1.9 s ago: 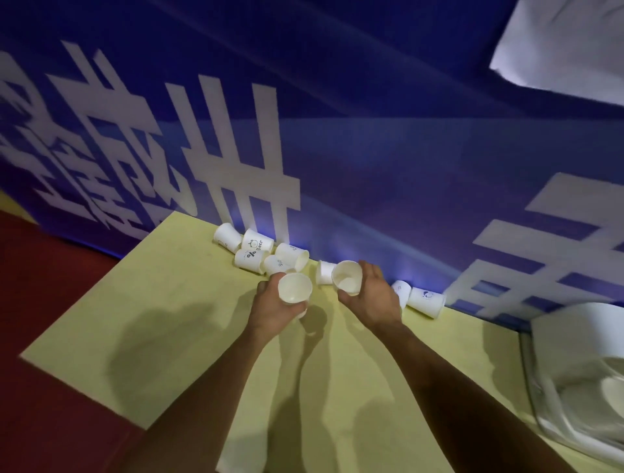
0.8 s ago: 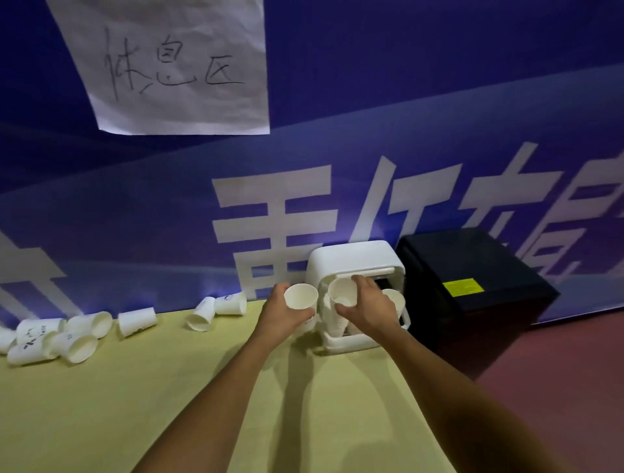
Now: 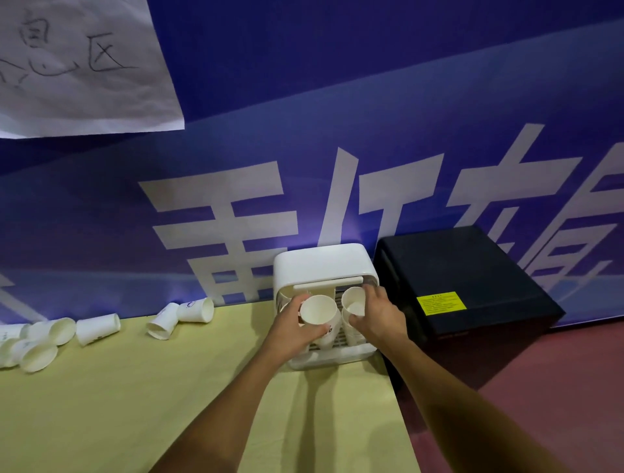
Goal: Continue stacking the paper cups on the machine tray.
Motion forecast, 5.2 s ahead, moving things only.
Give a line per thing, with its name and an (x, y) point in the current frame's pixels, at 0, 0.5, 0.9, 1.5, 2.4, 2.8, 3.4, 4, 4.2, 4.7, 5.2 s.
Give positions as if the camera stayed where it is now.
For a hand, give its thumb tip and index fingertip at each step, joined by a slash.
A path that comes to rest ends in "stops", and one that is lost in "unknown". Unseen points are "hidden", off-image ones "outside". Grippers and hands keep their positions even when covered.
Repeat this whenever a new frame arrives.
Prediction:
white paper cup: (319, 313) (322, 308) (325, 304) (345, 303) (358, 309) (356, 308) (351, 296) (349, 292) (347, 292) hidden hidden
stack of white paper cups: (353, 331) (353, 331) hidden hidden (355, 326) (353, 322) (351, 305) (348, 300) stops
left hand: (330, 328)/(312, 295) (334, 323)/(316, 294) (335, 322)/(321, 293) (348, 321)/(335, 291) (319, 312)/(313, 300) (302, 314)/(298, 307) (286, 310)/(284, 308) (288, 310)/(284, 307) (288, 311)/(284, 307) (178, 334)/(173, 327) (9, 377)/outside
right hand: (350, 315)/(365, 291) (351, 313)/(361, 299) (320, 313)/(331, 294) (336, 311)/(347, 292) (351, 318)/(368, 300) (343, 316)/(369, 300) (337, 297)/(365, 286) (340, 297)/(366, 283) (346, 313)/(353, 309) (210, 321)/(225, 308) (50, 347)/(72, 325)

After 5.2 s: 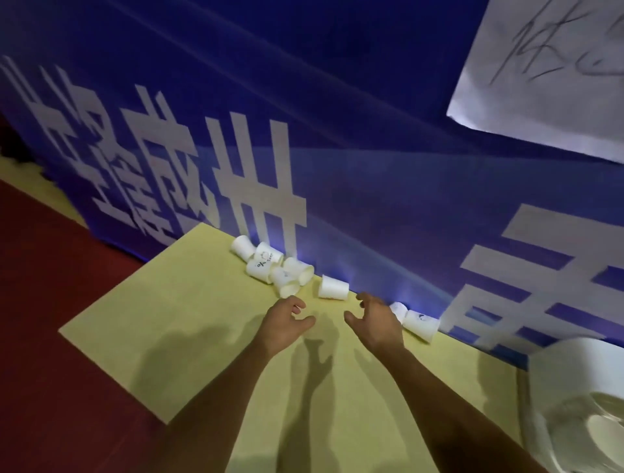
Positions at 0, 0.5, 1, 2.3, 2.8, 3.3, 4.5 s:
paper cup with percent print: (260, 269) (260, 269) (265, 272) (368, 339) (482, 376) outside outside
white printed paper cup: (285, 281) (285, 281) (286, 281) (415, 355) (540, 409) outside outside
left hand: (315, 320)/(306, 311) (255, 284)/(252, 275) (257, 283)/(263, 260) (367, 367)/(357, 335) (489, 408)/(478, 363) outside outside
right hand: (346, 311)/(357, 296) (277, 290)/(293, 279) (277, 289)/(298, 281) (407, 373)/(439, 354) (527, 414)/(573, 403) outside outside

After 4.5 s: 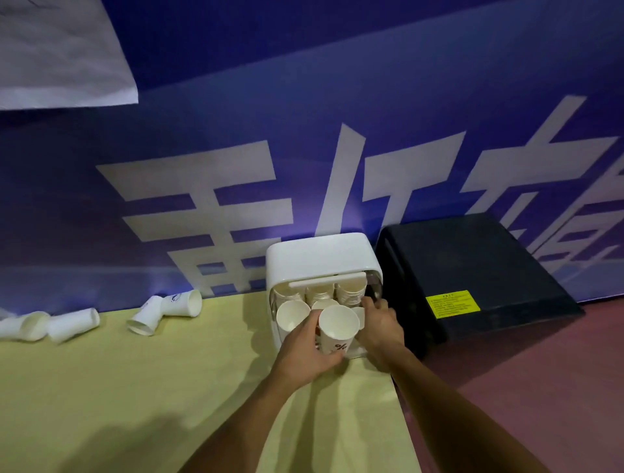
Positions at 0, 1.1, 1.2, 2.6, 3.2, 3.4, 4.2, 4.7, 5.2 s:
paper cup with percent print: (337, 330) (345, 319) (346, 316) (350, 319) (354, 327) stops
left hand: (348, 352)/(332, 313) (358, 341)/(340, 312) (357, 341)/(340, 311) (301, 359)/(295, 353) (97, 395)/(93, 389) (11, 401)/(7, 400) outside outside outside
right hand: (358, 327)/(365, 302) (339, 327)/(351, 302) (340, 325)/(352, 300) (346, 321)/(348, 308) (143, 362)/(155, 343) (64, 366)/(77, 349) outside outside outside

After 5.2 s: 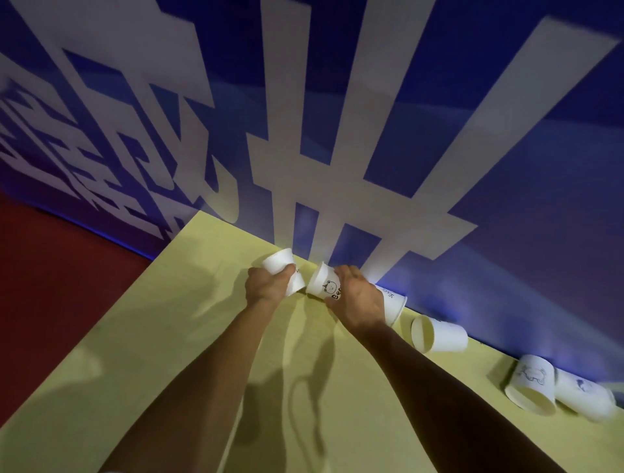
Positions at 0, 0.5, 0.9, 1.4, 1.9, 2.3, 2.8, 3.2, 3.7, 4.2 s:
paper cup with lettering: (284, 271) (354, 306) (558, 443) outside outside outside outside outside outside outside
paper cup with bear print: (326, 283) (433, 311) outside outside outside outside outside outside outside hidden
left hand: (293, 265)/(267, 274) (371, 310)/(343, 291) outside/(548, 419) outside outside outside outside outside outside outside
right hand: (324, 298)/(336, 272) (430, 330)/(446, 300) outside outside outside outside outside outside outside outside

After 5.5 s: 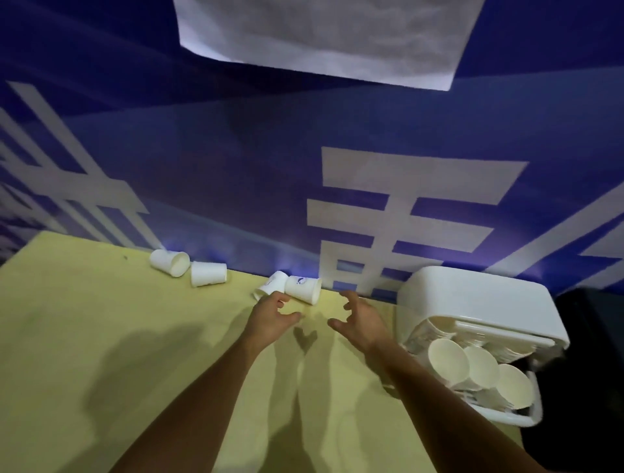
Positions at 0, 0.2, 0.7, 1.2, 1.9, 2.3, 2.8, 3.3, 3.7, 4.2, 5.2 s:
paper cup with line drawing: (271, 286) (271, 286) (272, 288) (277, 289) (357, 285) (467, 305) (522, 337) (504, 354) (510, 354) (535, 357) (531, 379)
paper cup with blue logo: (303, 289) (303, 289) (303, 289) (314, 285) (416, 285) (553, 314) (581, 378) (535, 384) (531, 391) (554, 420) hidden
left hand: (303, 316)/(290, 303) (280, 314)/(265, 304) (282, 304)/(253, 290) (284, 297)/(261, 283) (371, 289)/(345, 260) (492, 311)/(463, 275) (553, 350)/(519, 300) (525, 370)/(499, 319) (532, 371)/(508, 317) (562, 376)/(530, 316) (517, 369)/(504, 332)
right hand: (327, 319)/(340, 291) (310, 318)/(324, 284) (305, 306)/(316, 282) (308, 300)/(327, 276) (396, 295)/(429, 260) (531, 311)/(576, 284) (570, 379)/(593, 350) (528, 394)/(549, 370) (527, 381)/(543, 360) (538, 376)/(563, 336) (532, 400)/(558, 371)

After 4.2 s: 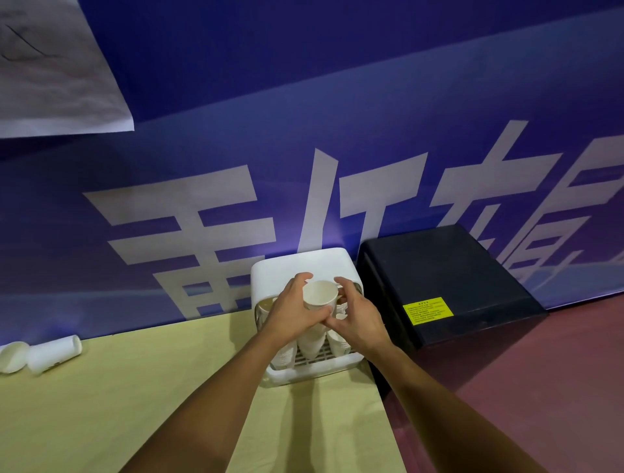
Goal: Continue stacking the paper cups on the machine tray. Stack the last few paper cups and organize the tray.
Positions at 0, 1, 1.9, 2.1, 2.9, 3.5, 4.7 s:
white paper cup: (12, 358) (12, 358) (12, 358) (12, 358) (12, 358) (17, 357) (74, 355)
white paper cup: (54, 354) (54, 354) (54, 354) (54, 354) (54, 354) (48, 352) (119, 336)
paper cup with line drawing: (320, 300) (344, 320) (332, 332) stops
left hand: (332, 306)/(311, 272) (312, 315)/(303, 291) (137, 368)/(131, 350) (58, 398)/(52, 382) outside outside/(4, 343) (65, 369)/(48, 351)
right hand: (318, 313)/(334, 278) (346, 335)/(358, 305) (165, 361)/(180, 327) (97, 385)/(120, 344) (27, 380)/(38, 348) (42, 359)/(45, 338) (94, 355)/(126, 323)

